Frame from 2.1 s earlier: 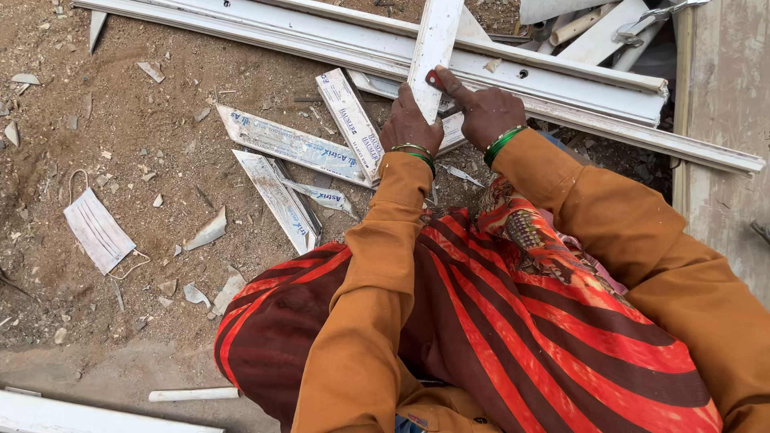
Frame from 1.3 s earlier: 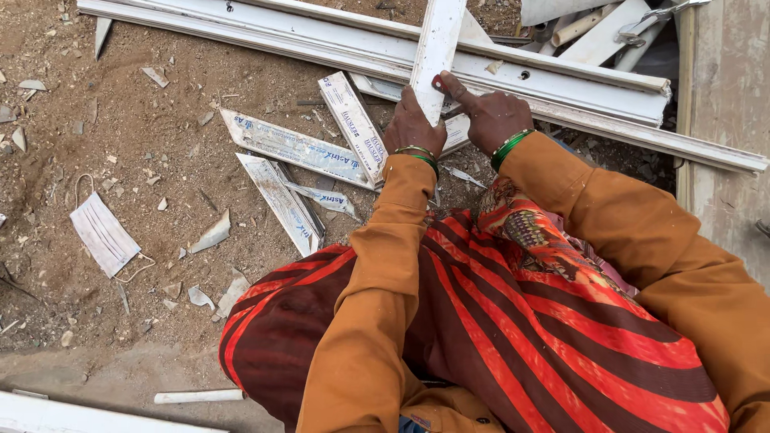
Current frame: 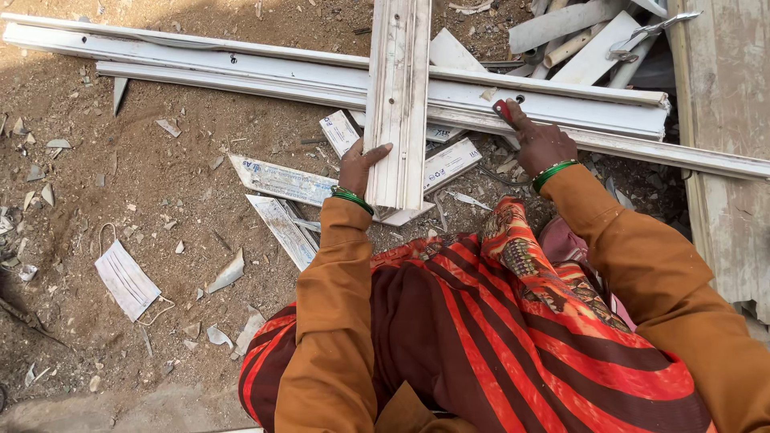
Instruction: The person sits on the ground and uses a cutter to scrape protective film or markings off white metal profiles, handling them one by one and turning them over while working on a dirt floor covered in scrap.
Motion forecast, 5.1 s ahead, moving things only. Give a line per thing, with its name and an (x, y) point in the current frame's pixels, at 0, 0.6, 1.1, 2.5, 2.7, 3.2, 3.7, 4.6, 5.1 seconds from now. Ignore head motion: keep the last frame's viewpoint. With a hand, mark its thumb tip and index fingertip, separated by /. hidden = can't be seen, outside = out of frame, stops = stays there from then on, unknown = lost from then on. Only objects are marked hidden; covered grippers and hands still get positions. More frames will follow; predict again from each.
white mitred profile with printed film: (399, 84) (347, 98) (349, 129) (372, 64) (367, 76) (368, 76) (366, 78) (365, 78) (360, 69)
red-handled cutter: (504, 113) (519, 139) (503, 113) (383, 52) (383, 58) (375, 52) (374, 75) (365, 60) (360, 58)
left hand: (387, 149)/(384, 136) (323, 148)/(385, 129) (331, 193)/(374, 167) (384, 182)/(344, 145) (381, 177)/(344, 139) (386, 176)/(349, 140) (383, 174)/(345, 141) (375, 100)/(338, 95) (354, 108)/(334, 86)
right hand: (522, 144)/(508, 99) (531, 171)/(527, 126) (521, 142)/(504, 87) (403, 62)/(388, 34) (411, 75)/(389, 46) (400, 69)/(376, 41) (405, 90)/(379, 63) (393, 80)/(366, 47) (399, 86)/(365, 51)

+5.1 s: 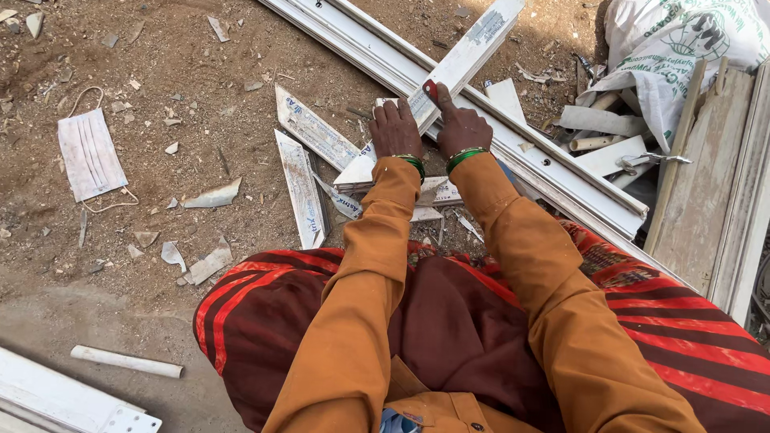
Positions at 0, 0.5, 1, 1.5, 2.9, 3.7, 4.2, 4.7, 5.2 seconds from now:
white mitred profile with printed film: (427, 100) (430, 107) (388, 134) (381, 142) (397, 198) stops
red-handled cutter: (432, 91) (496, 46) (470, 87) (449, 106) (481, 178) (489, 158) (501, 160) (508, 162) (509, 170)
left hand: (404, 127)/(398, 100) (397, 146)/(395, 113) (383, 172)/(347, 133) (399, 143)/(394, 118) (437, 191)/(441, 171) (438, 193)/(441, 163) (439, 192)/(441, 162) (443, 194)/(444, 164) (443, 195)/(447, 166)
right hand: (451, 131)/(439, 89) (504, 74)/(497, 38) (484, 122)/(478, 75) (469, 148)/(464, 98) (490, 212)/(499, 174) (489, 198)/(492, 155) (501, 192)/(510, 151) (508, 196)/(519, 161) (513, 205)/(522, 163)

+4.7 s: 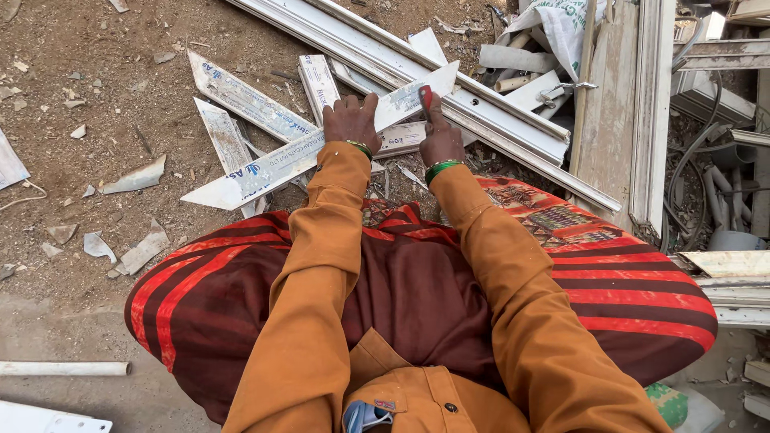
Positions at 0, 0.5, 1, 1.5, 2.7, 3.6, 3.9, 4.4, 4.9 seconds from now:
red-handled cutter: (426, 99) (428, 108) (440, 98) (437, 103) (426, 106) (406, 124) (413, 117) (406, 110) (420, 100)
left hand: (370, 137)/(366, 105) (370, 136)/(370, 107) (370, 138)/(371, 108) (368, 136)/(369, 109) (370, 133)/(371, 106) (379, 132)/(377, 106) (382, 132)/(379, 105) (382, 126)/(377, 99) (383, 133)/(379, 101)
right hand: (431, 133)/(436, 97) (436, 142)/(439, 99) (441, 131)/(447, 94) (440, 133)/(446, 99) (430, 139)/(434, 105) (420, 148)/(426, 127) (416, 141)/(422, 133) (410, 118)/(416, 129) (430, 102)/(424, 131)

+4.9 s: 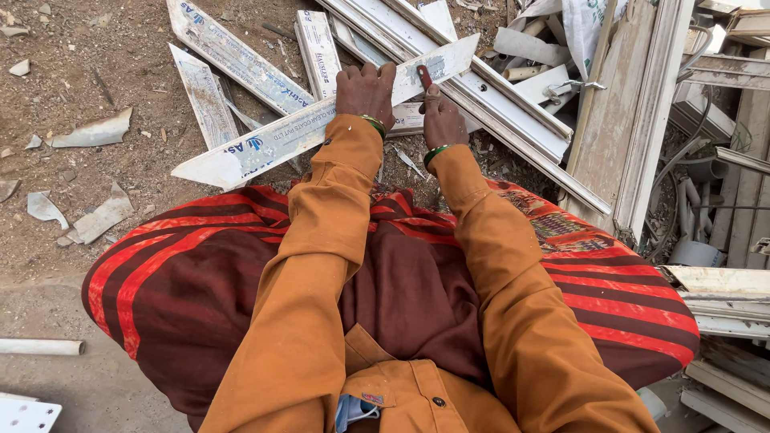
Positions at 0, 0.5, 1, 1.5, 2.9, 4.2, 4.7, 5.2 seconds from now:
red-handled cutter: (425, 78) (439, 75) (423, 84) (411, 98) (389, 113) (424, 96) (381, 110) (405, 93)
left hand: (381, 110)/(381, 74) (377, 105)/(380, 74) (378, 108)/(381, 76) (375, 110)/(377, 77) (356, 113)/(361, 81) (351, 116)/(362, 82) (353, 119)/(361, 88) (356, 119)/(364, 89)
right hand: (435, 82)/(425, 112) (429, 87)/(418, 102) (429, 92)/(422, 106) (425, 100)/(422, 117) (411, 109)/(408, 114) (421, 100)/(411, 116) (395, 106)/(392, 116) (402, 102)/(396, 121)

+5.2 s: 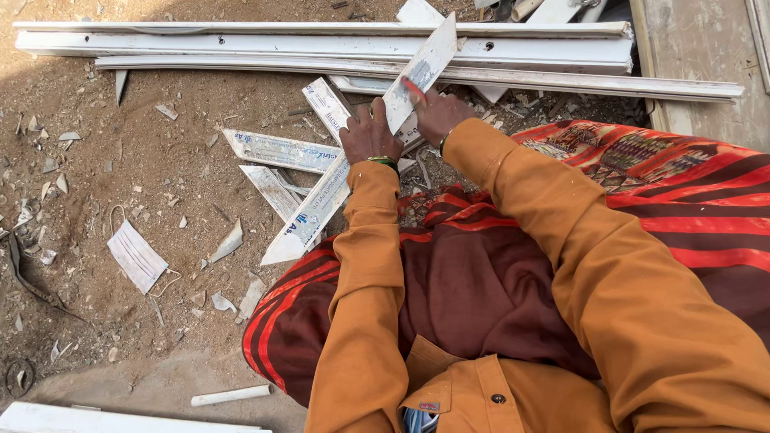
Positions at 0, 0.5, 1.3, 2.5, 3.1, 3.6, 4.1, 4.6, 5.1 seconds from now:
white mitred profile with printed film: (360, 147) (364, 152) (368, 164) (360, 169) (358, 161) (361, 166) (368, 164) (365, 164) (367, 158)
red-handled cutter: (413, 89) (428, 85) (437, 102) (438, 93) (412, 125) (437, 68) (453, 63) (449, 69) (432, 80)
left hand: (386, 138)/(376, 110) (388, 143)/(379, 115) (397, 149)/(388, 126) (393, 149)/(383, 124) (388, 144)/(379, 120) (409, 137)/(384, 115) (409, 137)/(390, 114) (403, 137)/(389, 112) (401, 130)/(392, 112)
right hand: (411, 102)/(424, 116) (421, 103)/(434, 118) (436, 111)/(448, 117) (434, 101)/(449, 110) (416, 131)/(427, 138) (444, 79)/(450, 81) (467, 106)/(446, 59) (460, 96)/(448, 57) (459, 100)/(436, 73)

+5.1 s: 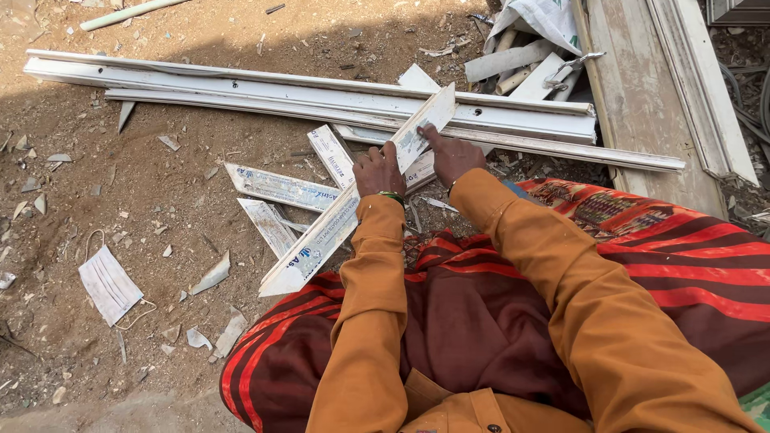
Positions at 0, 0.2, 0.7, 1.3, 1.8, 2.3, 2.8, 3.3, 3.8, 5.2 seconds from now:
red-handled cutter: (422, 132) (421, 147) (437, 118) (441, 119) (440, 111) (427, 121) (421, 134) (414, 149) (439, 111) (443, 103)
left hand: (391, 173)/(385, 156) (390, 164)/(387, 153) (390, 154)/(391, 150) (391, 153)/(391, 147) (392, 154)/(391, 146) (391, 154)/(390, 144) (392, 155)/(390, 143) (393, 156)/(390, 143) (391, 160)/(389, 149) (410, 160)/(383, 141)
right hand: (445, 150)/(426, 127) (440, 159)/(423, 143) (434, 135)/(444, 119) (437, 132)/(448, 123) (440, 121)/(445, 112) (432, 132)/(430, 119) (430, 145)/(430, 135) (424, 161)/(423, 147) (439, 121)/(440, 111) (442, 117)/(448, 106)

